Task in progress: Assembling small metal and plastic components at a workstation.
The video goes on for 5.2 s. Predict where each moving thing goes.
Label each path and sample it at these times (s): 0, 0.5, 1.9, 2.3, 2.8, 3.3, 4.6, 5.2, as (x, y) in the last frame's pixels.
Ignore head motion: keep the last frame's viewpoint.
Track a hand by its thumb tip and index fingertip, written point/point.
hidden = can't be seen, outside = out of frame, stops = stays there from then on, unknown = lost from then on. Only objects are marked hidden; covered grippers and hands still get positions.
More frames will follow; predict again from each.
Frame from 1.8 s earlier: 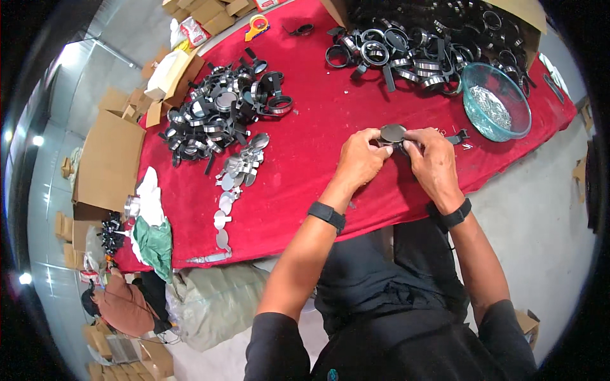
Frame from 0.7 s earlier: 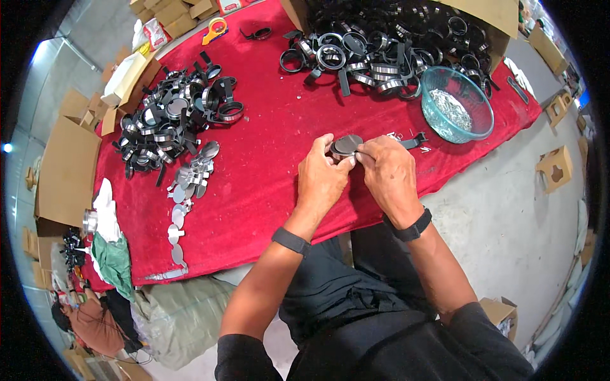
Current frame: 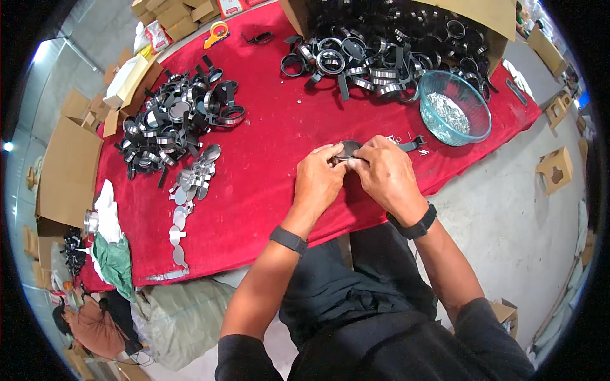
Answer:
black and steel ring with handle: (347, 156) (355, 159) (345, 165) (340, 163) (341, 163) (332, 146) (329, 141) (329, 141)
round metal lid with tab: (349, 149) (355, 160) (345, 165) (340, 164) (341, 163) (327, 141) (328, 136) (328, 136)
left hand: (346, 162)/(338, 144) (340, 160)/(332, 143) (341, 163)/(337, 153) (335, 160)/(334, 150) (332, 161)/(333, 150) (333, 172)/(320, 132) (335, 179)/(328, 138) (337, 177)/(326, 138)
right hand: (355, 161)/(359, 157) (365, 156)/(363, 143) (348, 162)/(345, 150) (346, 159)/(340, 146) (349, 163)/(341, 145) (332, 138)/(330, 143) (387, 142)/(385, 139) (385, 136)/(386, 135)

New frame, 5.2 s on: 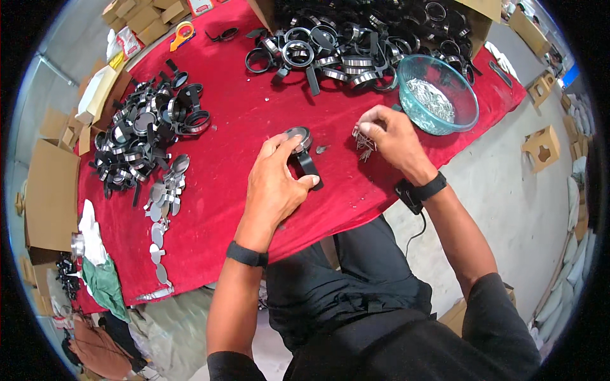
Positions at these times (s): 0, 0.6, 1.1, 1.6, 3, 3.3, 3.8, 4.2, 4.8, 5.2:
small wire spring: hidden hidden (359, 125) (333, 148) (305, 147) (304, 145) hidden hidden hidden hidden
left hand: (311, 180)/(295, 138) (311, 178)/(295, 136) (313, 180)/(297, 137) (316, 177)/(303, 136) (304, 151)/(306, 135) stops
right hand: (360, 130)/(361, 129) (360, 125)/(361, 124) (361, 123)/(363, 126) (337, 147)/(332, 145) (321, 153)/(313, 149) (317, 149)/(306, 143) (373, 146)/(371, 137) (385, 149)/(383, 142) (375, 128)/(375, 124) (379, 129)/(383, 126)

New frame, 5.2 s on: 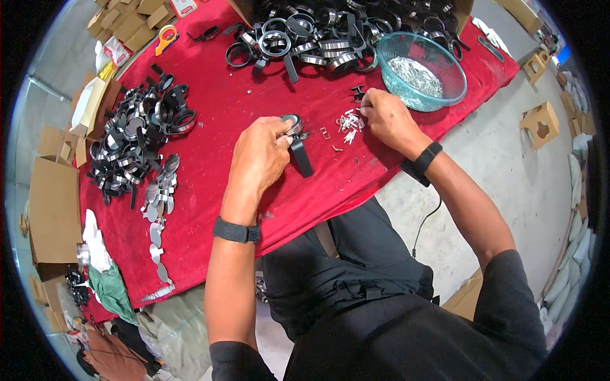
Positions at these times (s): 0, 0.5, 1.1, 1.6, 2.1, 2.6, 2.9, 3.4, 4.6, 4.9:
black plastic handle piece: (359, 92) (359, 92) (359, 92) (359, 92) (359, 92) (359, 81) (359, 76) (316, 139) (309, 124) (321, 131)
small metal pin: (358, 110) (315, 133) (294, 135) (290, 136) (292, 136) hidden hidden hidden hidden hidden
left hand: (284, 138)/(288, 123) (282, 140)/(286, 124) (280, 142)/(284, 126) (282, 142)/(286, 126) (283, 142)/(284, 126) (286, 140)/(285, 124) (303, 162)/(288, 122) (308, 162)/(291, 127) (305, 142)/(300, 126) (317, 154)/(299, 127)
right hand: (364, 110)/(368, 107) (320, 130)/(314, 130) (297, 131)/(293, 136) (296, 133)/(295, 138) (300, 150)/(294, 137) (351, 87)/(361, 79) (353, 91)/(361, 86) (328, 149)/(335, 138) (309, 135)/(320, 126) (326, 141)/(328, 131)

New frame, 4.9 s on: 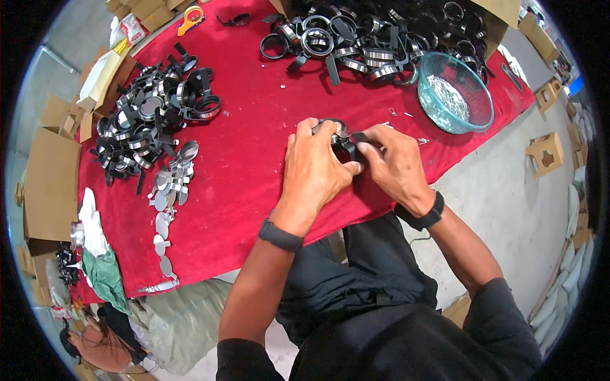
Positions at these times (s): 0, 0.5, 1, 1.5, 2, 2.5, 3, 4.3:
black and steel ring with handle: (334, 132) (170, 102) (153, 110) stops
round metal lid with tab: (331, 126) (168, 99) (153, 108) stops
black and steel ring with handle: (317, 43) (317, 43) (317, 43) (308, 108) (319, 138) (307, 135) (306, 137) (313, 135)
black plastic handle piece: (361, 138) (391, 128) (383, 108) (388, 108) (400, 112) stops
bunch of flat metal lids: (173, 178) (173, 178) (173, 178) (173, 178) (173, 178) (173, 178) (185, 171) (188, 213)
left hand: (350, 160)/(336, 130) (187, 108)/(154, 74) (292, 70)/(280, 49) (314, 116)/(314, 131) (316, 159)/(323, 165) (150, 201)/(138, 194) (194, 154)/(180, 149) (249, 168)/(253, 165)
right hand: (363, 149)/(365, 139) (394, 132)/(394, 123) (394, 132)/(395, 109) (400, 128)/(401, 113) (341, 168)/(345, 144) (320, 175)/(325, 142) (321, 178)/(326, 148) (296, 198)/(297, 174)

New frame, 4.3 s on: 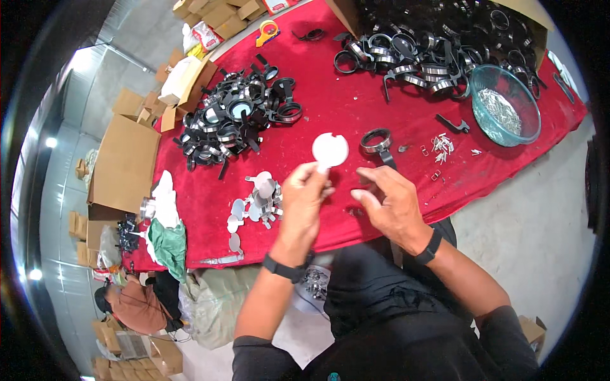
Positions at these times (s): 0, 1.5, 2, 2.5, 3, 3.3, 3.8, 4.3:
black and steel ring with handle: (376, 141) (385, 137) (393, 136) (397, 139) (387, 143) (392, 142) (392, 153) (383, 136)
round metal lid with tab: (330, 150) (385, 131) (394, 130) (397, 132) (387, 137) (393, 139) (392, 151) (383, 134)
left hand: (322, 166)/(326, 164) (392, 140)/(382, 121) (399, 138)/(386, 119) (398, 138)/(384, 123) (393, 142)/(380, 124) (394, 163)/(379, 124) (377, 145)/(382, 140) (372, 143)/(356, 117)
right hand: (358, 193)/(361, 173) (400, 136)/(399, 128) (410, 130)/(411, 123) (414, 130)/(414, 123) (404, 135)/(406, 130) (399, 144)/(395, 135) (397, 159)/(401, 136) (387, 134)/(387, 121)

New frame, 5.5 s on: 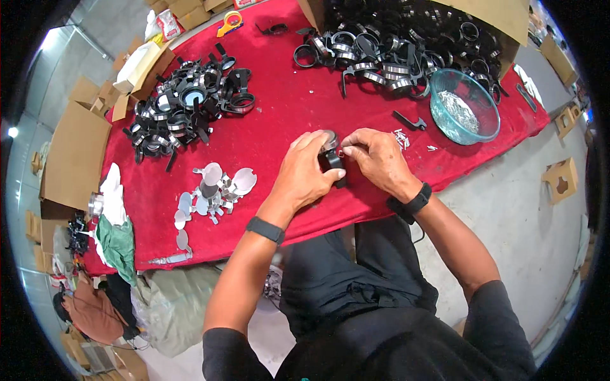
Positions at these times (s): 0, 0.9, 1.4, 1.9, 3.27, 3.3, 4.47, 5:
small metal pin: hidden hidden hidden hidden (400, 141) (400, 141) (384, 143) (341, 143)
left hand: (340, 171)/(329, 133) (332, 147)/(336, 134) (331, 147)/(334, 133) (329, 149)/(331, 134) (325, 148)/(334, 133) stops
right hand: (348, 151)/(346, 145) (343, 143)/(340, 140) (352, 162)/(347, 150) (368, 166)/(361, 155) (408, 144)/(406, 138) (409, 143)/(407, 138) (391, 146)/(383, 139) (345, 137)/(341, 141)

